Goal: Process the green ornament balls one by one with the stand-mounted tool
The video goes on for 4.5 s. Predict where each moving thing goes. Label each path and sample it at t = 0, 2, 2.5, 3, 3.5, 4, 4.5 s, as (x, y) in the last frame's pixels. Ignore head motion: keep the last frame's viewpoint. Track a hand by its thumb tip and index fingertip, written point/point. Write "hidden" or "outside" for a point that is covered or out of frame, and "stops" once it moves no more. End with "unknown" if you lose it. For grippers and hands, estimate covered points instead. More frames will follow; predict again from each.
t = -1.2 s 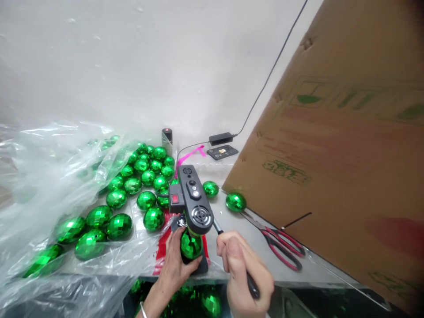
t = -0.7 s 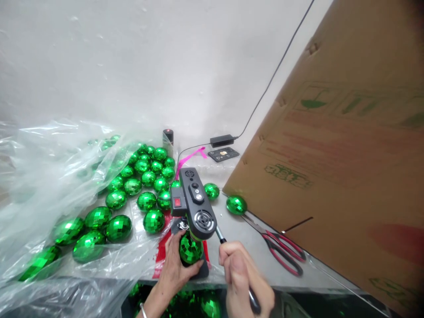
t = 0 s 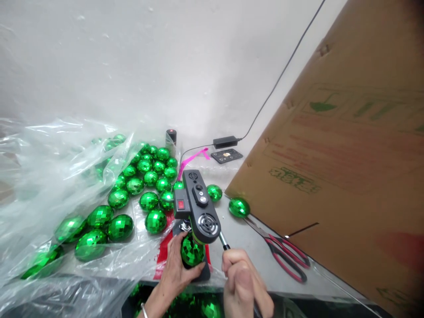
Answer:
green faceted ornament ball: (156, 222) (156, 222) (156, 222) (156, 222) (155, 220) (173, 242) (188, 250)

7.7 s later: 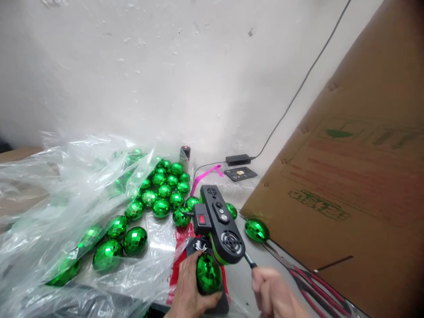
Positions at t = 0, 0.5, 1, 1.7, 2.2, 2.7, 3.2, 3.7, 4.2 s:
green faceted ornament ball: (135, 240) (137, 242) (159, 240) (202, 273) (206, 272) (208, 276) stops
left hand: (210, 295)/(200, 254) (147, 258)/(139, 239) (154, 232)/(154, 228) (199, 288)/(192, 253) (212, 292)/(202, 253) stops

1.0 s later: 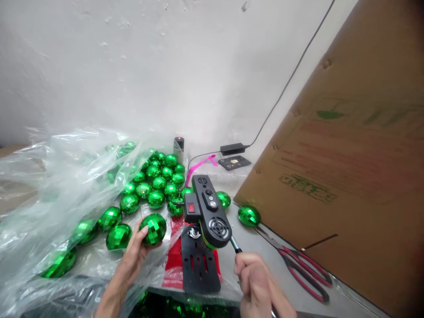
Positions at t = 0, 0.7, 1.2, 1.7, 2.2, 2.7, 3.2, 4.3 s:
green faceted ornament ball: (153, 230) (193, 258) (198, 258) (200, 262) (200, 262) (201, 262) stops
left hand: (148, 223)/(150, 219) (194, 271)/(187, 240) (206, 274)/(197, 240) (205, 275)/(195, 241) (205, 275)/(195, 242) (206, 275)/(197, 241) stops
right hand: (255, 260)/(244, 301) (253, 256)/(237, 282) (256, 257)/(239, 290) (258, 263)/(244, 301) (257, 274)/(238, 304) (255, 275)/(237, 303) (254, 278)/(235, 303) (249, 290)/(226, 306)

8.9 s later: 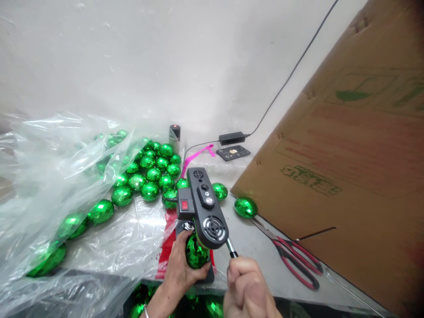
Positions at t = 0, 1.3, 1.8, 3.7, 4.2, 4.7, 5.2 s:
green faceted ornament ball: (170, 199) (170, 199) (170, 199) (159, 207) (181, 250) (196, 251) (196, 251)
left hand: (202, 262)/(191, 232) (205, 264)/(191, 232) (205, 264)/(191, 232) (159, 203)/(158, 195) (187, 255)/(174, 229) (198, 259)/(191, 231) (198, 264)/(192, 235)
right hand: (250, 273)/(233, 308) (250, 278)/(233, 307) (252, 282)/(229, 310) unknown

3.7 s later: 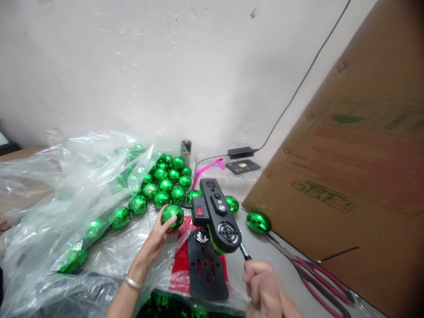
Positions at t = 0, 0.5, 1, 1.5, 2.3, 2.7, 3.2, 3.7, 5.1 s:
green faceted ornament ball: (172, 216) (195, 261) (210, 264) stops
left hand: (173, 212)/(170, 205) (199, 268)/(185, 241) (211, 275)/(203, 244) (210, 281)/(203, 248) (215, 281)/(201, 245) stops

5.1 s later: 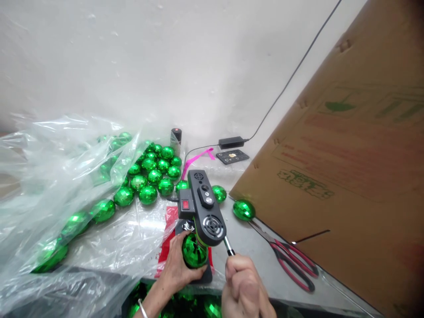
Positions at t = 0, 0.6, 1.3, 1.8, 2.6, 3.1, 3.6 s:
green faceted ornament ball: (148, 194) (148, 194) (148, 194) (148, 194) (169, 239) (192, 252) (195, 249)
right hand: (244, 273)/(227, 297) (238, 278)/(218, 296) unknown

